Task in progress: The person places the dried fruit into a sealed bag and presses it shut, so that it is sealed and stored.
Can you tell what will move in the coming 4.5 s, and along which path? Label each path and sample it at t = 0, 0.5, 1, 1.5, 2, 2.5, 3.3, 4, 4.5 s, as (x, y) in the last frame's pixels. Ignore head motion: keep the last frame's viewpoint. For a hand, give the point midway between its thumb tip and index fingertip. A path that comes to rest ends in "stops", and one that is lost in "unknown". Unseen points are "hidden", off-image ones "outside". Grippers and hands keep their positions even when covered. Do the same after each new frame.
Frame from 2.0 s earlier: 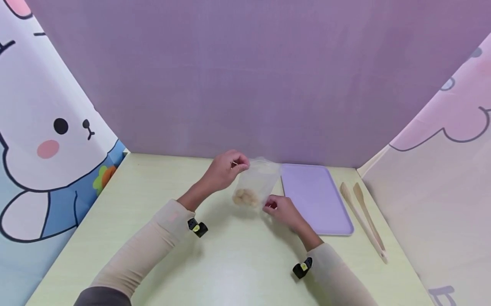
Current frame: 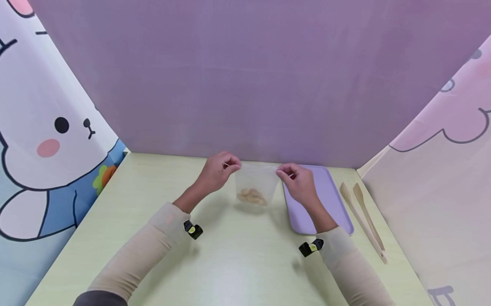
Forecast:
clear zip bag with dried fruit: (255, 185) (263, 189) (263, 189) (257, 189) (260, 192) (257, 194) stops
left hand: (239, 167) (240, 172) (243, 174) (242, 175) (245, 180) (247, 180) (250, 181) (254, 182) (257, 183)
right hand: (276, 172) (277, 172) (280, 174) (277, 176) (276, 178) (272, 179) (268, 180) (266, 182) (264, 183)

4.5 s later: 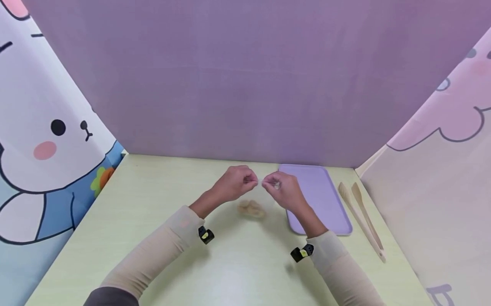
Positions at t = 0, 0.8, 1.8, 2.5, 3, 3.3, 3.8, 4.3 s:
left hand: (255, 184) (245, 182) (249, 179) (249, 175) (245, 172) (241, 170) (237, 170) (234, 178)
right hand: (262, 183) (265, 183) (256, 179) (266, 181) (276, 181) stops

